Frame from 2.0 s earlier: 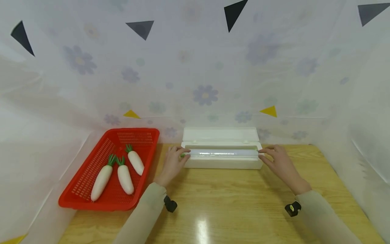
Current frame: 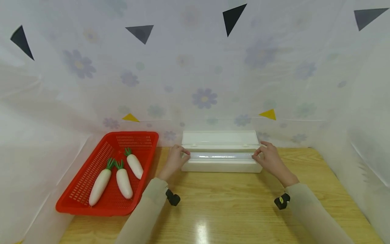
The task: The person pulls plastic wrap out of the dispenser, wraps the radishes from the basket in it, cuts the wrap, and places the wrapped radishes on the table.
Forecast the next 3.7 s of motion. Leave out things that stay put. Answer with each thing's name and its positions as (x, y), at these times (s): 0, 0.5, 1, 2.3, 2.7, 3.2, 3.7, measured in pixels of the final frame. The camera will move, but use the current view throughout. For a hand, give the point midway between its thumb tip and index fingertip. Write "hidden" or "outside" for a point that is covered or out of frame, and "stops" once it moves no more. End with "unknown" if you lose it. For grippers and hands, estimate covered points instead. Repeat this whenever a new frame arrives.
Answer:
clear plastic wrap sheet: (221, 157) (221, 155) (221, 153) (222, 146) (222, 145) (223, 143) (224, 142)
left hand: (191, 156) (190, 151) (190, 149) (187, 140) (186, 138) (184, 134) (183, 131)
right hand: (256, 157) (257, 153) (256, 151) (262, 140) (265, 137) (267, 132) (271, 129)

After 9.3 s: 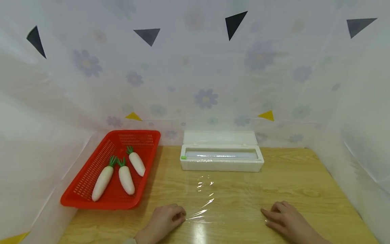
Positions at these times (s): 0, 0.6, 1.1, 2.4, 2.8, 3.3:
left hand: (187, 218) (185, 208) (165, 157) (138, 159) (138, 159) (132, 160)

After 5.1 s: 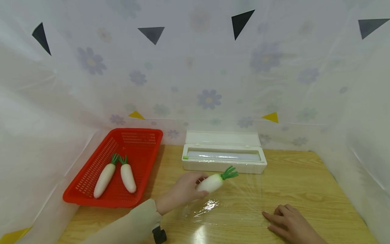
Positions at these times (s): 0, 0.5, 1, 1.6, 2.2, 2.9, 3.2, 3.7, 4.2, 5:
white radish with green leaves: (213, 182) (229, 203) (231, 206) (230, 206) (229, 204) stops
left hand: (210, 187) (228, 203) (231, 206) (230, 206) (228, 204) (228, 203) (228, 203) (221, 200) (205, 218) (204, 220)
right hand: (267, 221) (267, 220) (267, 220) (268, 221) (267, 219) (267, 224) (269, 227) (269, 224) (267, 229) (268, 219)

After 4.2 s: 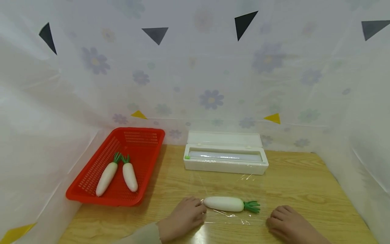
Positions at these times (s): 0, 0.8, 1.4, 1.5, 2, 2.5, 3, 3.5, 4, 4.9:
white radish with green leaves: (228, 204) (228, 204) (228, 202) (228, 202) (227, 198) (227, 195) stops
clear plastic wrap sheet: (227, 192) (227, 190) (227, 188) (227, 188) (227, 185) (227, 183) stops
left hand: (206, 217) (205, 220) (204, 202) (203, 200) (201, 196) (199, 191) (198, 189) (195, 179) (220, 195) (221, 193)
right hand: (268, 229) (270, 219) (268, 209) (267, 208) (267, 204) (267, 198) (265, 193) (264, 190) (242, 197) (239, 190)

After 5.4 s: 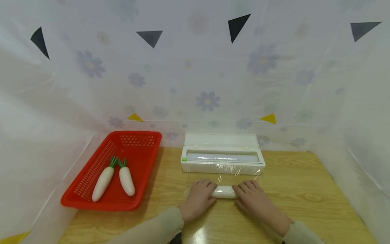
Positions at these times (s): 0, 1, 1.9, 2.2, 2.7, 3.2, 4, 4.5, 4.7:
white radish with green leaves: (225, 192) (224, 185) (223, 182) (223, 181) (223, 181) (220, 182) stops
clear plastic wrap sheet: (224, 182) (225, 174) (223, 172) (221, 172) (220, 173) (206, 174) stops
left hand: (219, 193) (216, 184) (215, 182) (214, 181) (214, 181) (197, 164) (188, 158) stops
right hand: (236, 194) (235, 185) (235, 182) (236, 181) (235, 182) (225, 174) (197, 161) (186, 160) (187, 160)

